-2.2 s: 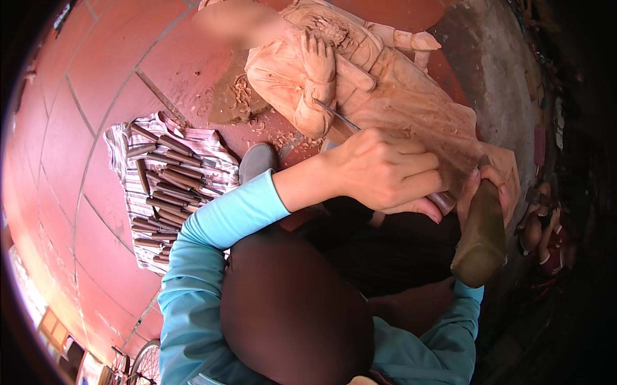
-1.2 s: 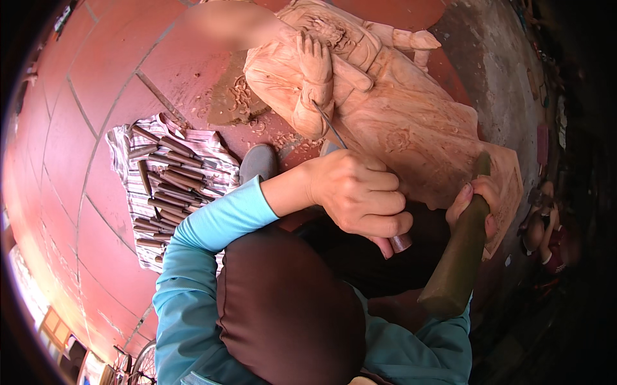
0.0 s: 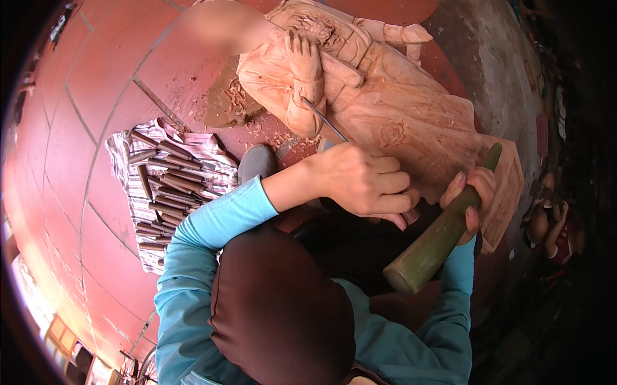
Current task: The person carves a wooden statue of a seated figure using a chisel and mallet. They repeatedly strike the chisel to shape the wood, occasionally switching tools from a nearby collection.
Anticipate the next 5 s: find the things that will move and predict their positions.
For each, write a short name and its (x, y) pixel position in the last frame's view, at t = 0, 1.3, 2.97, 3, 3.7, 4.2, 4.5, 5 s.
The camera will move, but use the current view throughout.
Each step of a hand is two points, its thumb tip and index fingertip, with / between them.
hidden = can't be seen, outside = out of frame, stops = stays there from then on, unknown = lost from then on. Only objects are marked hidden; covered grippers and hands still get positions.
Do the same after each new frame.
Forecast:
green mallet: (443, 229) (439, 224) (439, 239) (440, 240) (448, 250) (445, 247) stops
narrow chisel with brown wooden handle: (359, 156) (339, 163) (354, 159) (355, 157) (364, 153) (357, 159) (347, 165) (375, 132)
left hand: (399, 222)/(409, 195) (375, 206)/(363, 202) (395, 186)/(377, 190) (399, 183)/(377, 188) (411, 167)/(387, 177) (395, 188)/(380, 187) (388, 197)/(379, 196) (425, 135)/(403, 149)
right hand: (463, 176)/(468, 204) (464, 183)/(445, 222) (463, 188)/(459, 228) (464, 189)/(459, 229) (472, 193)/(473, 236) (469, 190)/(473, 233) (465, 190)/(465, 232) (466, 192)/(465, 235)

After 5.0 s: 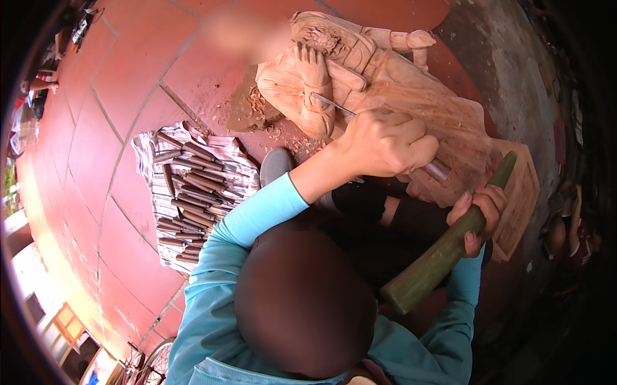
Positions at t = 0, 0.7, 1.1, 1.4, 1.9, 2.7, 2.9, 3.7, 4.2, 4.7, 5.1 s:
green mallet: (446, 246) (449, 245) (456, 239) (466, 145) (371, 60) (151, 53) hidden hidden hidden hidden hidden
narrow chisel with brown wooden handle: (378, 133) (374, 148) (363, 158) (233, 79) (234, 72) (245, 57) (226, 86) (232, 181) (246, 161) (244, 139) (243, 122)
left hand: (426, 136)/(403, 148) (422, 159)/(396, 168) (411, 181)/(411, 168) (212, 33)/(204, 43) (185, 50)/(215, 28) (199, 27)/(221, 6) (178, 71)/(209, 51) (237, 177)/(241, 156) (211, 174)/(219, 154) (237, 139)/(231, 126) (221, 132)/(209, 113)
right hand: (471, 192)/(466, 232) (471, 191)/(469, 228) (473, 181)/(478, 211) (474, 150)/(486, 118) (455, 84)/(400, 8) outside unknown

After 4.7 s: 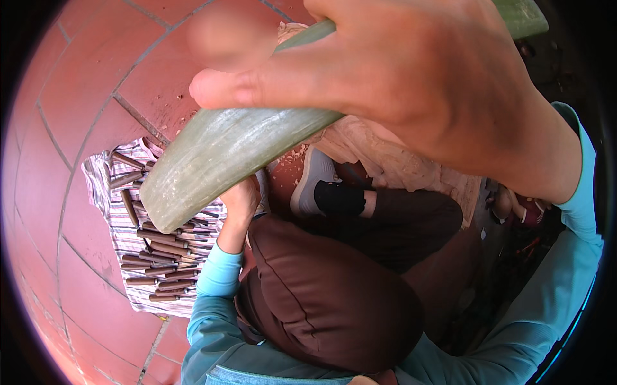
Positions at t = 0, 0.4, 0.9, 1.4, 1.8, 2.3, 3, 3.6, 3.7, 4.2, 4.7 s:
green mallet: hidden hidden hidden (233, 88) (220, 87) (246, 59) (290, 45) (421, 117) (432, 132) (450, 159) (445, 170)
narrow chisel with brown wooden handle: (255, 142) (253, 124) (252, 113) (255, 118) (254, 115) (255, 107) (274, 109) (143, 216) (158, 237) hidden hidden
left hand: (235, 145)/(227, 131) (230, 134)/(210, 114) (236, 109)/(226, 103) (232, 118)/(208, 98) (232, 117)/(217, 96) (232, 105)/(224, 81) (249, 100)/(253, 76) (139, 201)/(131, 202) (158, 227)/(141, 228) (190, 218)/(181, 220) (203, 214)/(201, 215)

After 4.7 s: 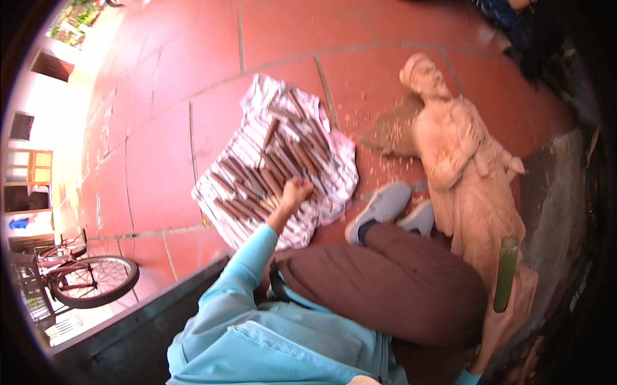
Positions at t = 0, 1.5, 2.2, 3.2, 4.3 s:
green mallet: (505, 276) (499, 334) (493, 277) (493, 297) (497, 291)
second chisel with brown wooden handle: (297, 190) (480, 208) (463, 199) (470, 208) (470, 210)
left hand: (312, 184)/(310, 184) (504, 234)/(483, 223) (486, 209)/(464, 206) (498, 220)/(478, 213) (490, 228)/(472, 222)
right hand: (497, 296)/(514, 275) (507, 292)/(523, 291) (529, 247)/(529, 237) (529, 258)/(540, 249) (528, 260)/(543, 251)

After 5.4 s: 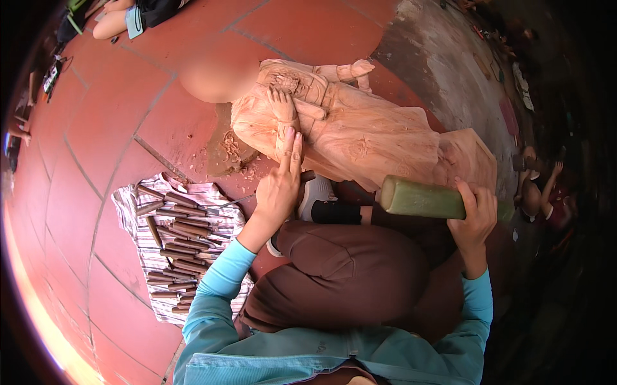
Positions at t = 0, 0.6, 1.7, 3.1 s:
green mallet: (439, 202) (481, 192) (477, 181) (480, 193)
second chisel with brown wooden handle: (272, 190) (190, 247) hidden hidden
wide chisel with dark wooden handle: hidden hidden (292, 167) (181, 241)
left hand: (303, 177)/(295, 133) (194, 243)/(182, 245) (324, 158)/(308, 116) (177, 238)/(167, 218)
right hand: (454, 194)/(458, 177) (476, 199)/(489, 196) (475, 191)/(486, 187) (478, 208)/(492, 203)

